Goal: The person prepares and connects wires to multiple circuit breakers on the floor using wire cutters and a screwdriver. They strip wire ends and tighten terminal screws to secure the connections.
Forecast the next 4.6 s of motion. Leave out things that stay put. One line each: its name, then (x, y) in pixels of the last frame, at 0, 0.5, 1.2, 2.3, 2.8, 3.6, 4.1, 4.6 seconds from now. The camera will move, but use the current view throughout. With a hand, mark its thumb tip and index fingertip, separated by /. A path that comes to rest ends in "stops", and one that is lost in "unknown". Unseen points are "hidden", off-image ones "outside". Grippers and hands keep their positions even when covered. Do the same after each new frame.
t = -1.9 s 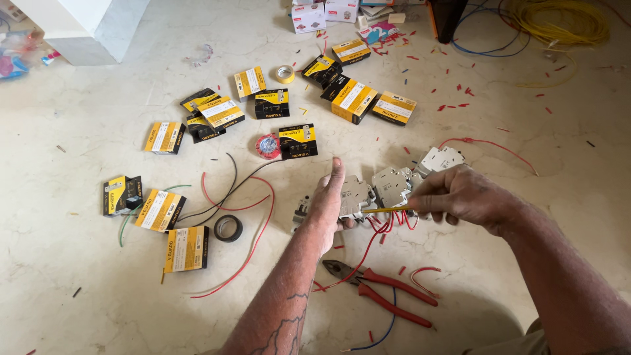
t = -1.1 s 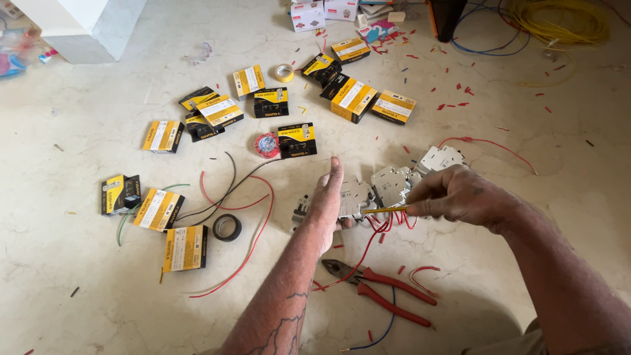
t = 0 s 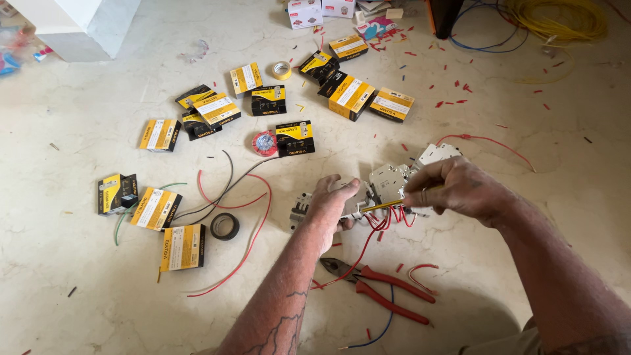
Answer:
yellow screwdriver: (398, 202) (402, 208) (388, 201) (372, 196) (370, 195) (419, 190) (418, 198) (419, 199)
red wire: (356, 263) (356, 263) (358, 257) (393, 259) (391, 261) (403, 261) stops
left hand: (358, 182)/(339, 177) (371, 192)/(339, 180) (330, 168)/(346, 183) (347, 170)/(333, 177) (358, 179)/(339, 175) (369, 184)/(348, 176) (381, 191)/(357, 174) (382, 196)/(356, 176)
right hand: (409, 199)/(409, 199) (408, 208)/(411, 209) (374, 227)/(373, 217) (365, 212)/(369, 207) (365, 215)/(369, 209) (416, 198)/(420, 185) (418, 206)/(428, 191) (411, 209)/(420, 184)

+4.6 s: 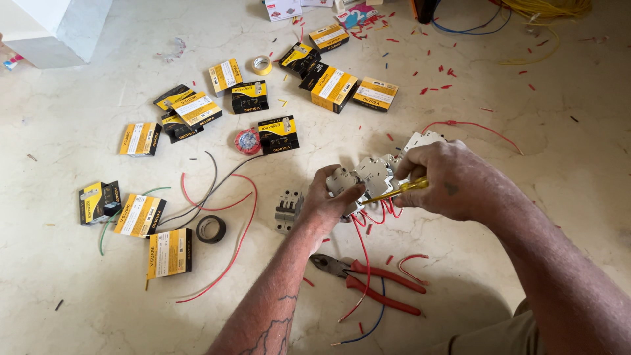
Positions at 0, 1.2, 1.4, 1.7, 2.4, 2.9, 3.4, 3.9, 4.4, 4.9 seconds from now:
yellow screwdriver: (398, 191) (395, 195) (393, 204) (391, 202) (363, 206) (363, 213) (362, 218) (360, 220) (359, 221) (364, 227)
white circuit breaker: (344, 187) (340, 187) (339, 188) (339, 188) (334, 188) stops
grey double-pole circuit breaker: (287, 211) (287, 211) (287, 211) (287, 211) (287, 211) (287, 211) (273, 211) (257, 207) stops
left hand: (363, 190)/(338, 171) (360, 193)/(342, 172) (360, 195)/(342, 175) (358, 195)/(340, 173) (343, 190)/(322, 167) (350, 192)/(323, 169) (337, 180)/(319, 186) (343, 184)/(313, 179) (336, 182)/(315, 183) (341, 186)/(320, 181)
right hand: (391, 202)/(399, 176) (390, 202)/(411, 198) (384, 217)/(395, 194) (384, 208)/(399, 200) (370, 206)/(393, 212) (373, 214)/(397, 221) (363, 225)/(378, 227) (368, 229)/(381, 225) (362, 230)/(370, 224) (363, 227)/(370, 237)

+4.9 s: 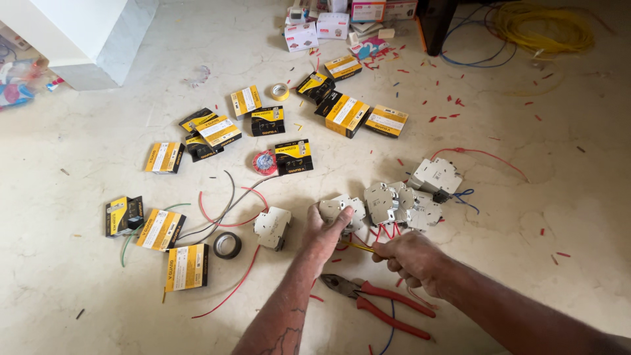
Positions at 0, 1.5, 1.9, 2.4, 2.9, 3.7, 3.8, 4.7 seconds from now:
yellow screwdriver: (373, 249) (365, 247) (364, 253) (364, 249) (364, 248) (360, 228) (360, 227) (370, 235)
left hand: (351, 209)/(330, 204) (348, 209)/(329, 204) (353, 214)/(330, 203) (346, 209)/(326, 205) (347, 209)/(323, 203) (336, 195)/(318, 198) (338, 196)/(317, 199) (352, 200)/(327, 200)
right hand: (372, 249)/(378, 260) (370, 251)/(385, 260) (366, 251)/(373, 271) (366, 256)/(380, 254) (367, 245)/(381, 264) (380, 235)/(373, 219) (379, 236)/(375, 221) (380, 237)/(384, 244)

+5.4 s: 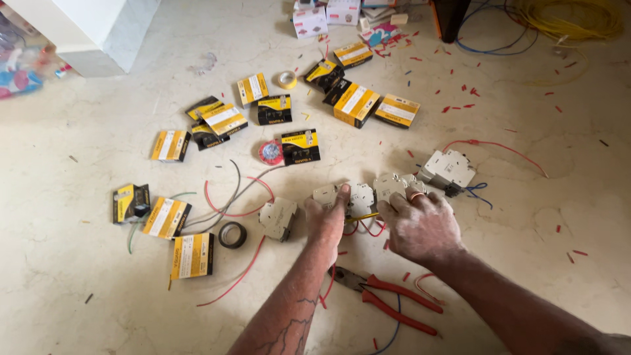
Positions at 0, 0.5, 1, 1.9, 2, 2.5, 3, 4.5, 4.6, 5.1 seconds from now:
yellow screwdriver: (375, 215) (379, 224) (370, 230) (390, 254) (393, 262) (384, 270) stops
white circuit breaker: (347, 199) (348, 201) (346, 203) (349, 200) (351, 201) (363, 197) (364, 198) (361, 202) stops
grey double-pole circuit breaker: (278, 218) (278, 218) (278, 218) (278, 218) (278, 218) (278, 218) (278, 218) (302, 225) (304, 226) (323, 223)
red wire: (332, 276) (332, 276) (332, 276) (332, 276) (332, 276) (371, 278) (351, 274) (335, 247) (331, 259) (331, 266)
left hand: (348, 188)/(316, 198) (350, 191)/(324, 203) (354, 196)/(330, 205) (348, 200)/(314, 208) (347, 205)/(318, 208) (363, 202)/(355, 187) (364, 236)/(341, 186) (313, 214)/(271, 208) (315, 206)/(279, 209) (322, 192)/(304, 208)
right hand: (393, 223)/(385, 204) (395, 234)/(391, 222) (395, 238)/(384, 227) (399, 259)/(404, 252) (404, 275)/(402, 256) (373, 215)/(386, 207) (377, 211)/(385, 207) (350, 257)/(356, 254) (355, 268)/(359, 265) (356, 265)/(356, 262)

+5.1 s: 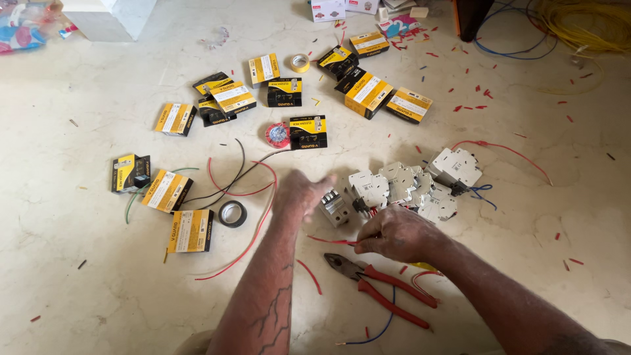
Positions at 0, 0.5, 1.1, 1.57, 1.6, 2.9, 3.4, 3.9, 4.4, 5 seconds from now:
red wire: (347, 243) (323, 234) (324, 227) stops
left hand: (330, 177)/(311, 192) (309, 211)/(304, 215) (307, 197)/(317, 181) (309, 195)/(322, 180) (309, 195)/(323, 180) (318, 196)/(333, 183) (319, 193)/(329, 175) (324, 192)/(340, 179) (324, 192)/(340, 181) (324, 193)/(334, 180)
right hand: (360, 251)/(360, 248) (353, 236)/(349, 226) (365, 219)/(373, 192) (368, 228)/(371, 195) (368, 227)/(371, 196) (372, 223)/(372, 188) (370, 224)/(369, 188) stops

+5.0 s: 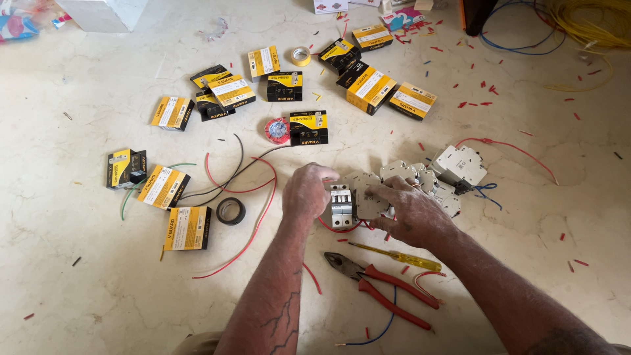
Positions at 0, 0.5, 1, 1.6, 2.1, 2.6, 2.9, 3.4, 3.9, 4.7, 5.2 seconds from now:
red wire: (325, 225) (326, 225) (324, 215) (325, 216) (324, 218) (317, 229) (319, 230) (313, 252) (326, 256) (331, 232) (332, 231)
left hand: (324, 192)/(335, 178) (322, 192)/(333, 180) (317, 178)/(323, 168) (326, 184)/(330, 168) (328, 175)/(338, 170) (332, 178)/(336, 175) (330, 177)/(336, 175) (317, 183)/(314, 165) (309, 234)/(300, 232) (314, 191)/(321, 170) (315, 195)/(333, 184)
right hand: (369, 227)/(370, 189) (369, 226)/(369, 188) (370, 226)/(370, 192) (375, 247)/(393, 231) (377, 311)/(384, 286) (366, 224)/(399, 235) (363, 206)/(397, 204) (360, 222)/(376, 189) (364, 224)/(361, 180) (355, 238)/(352, 198) (354, 237)/(352, 193)

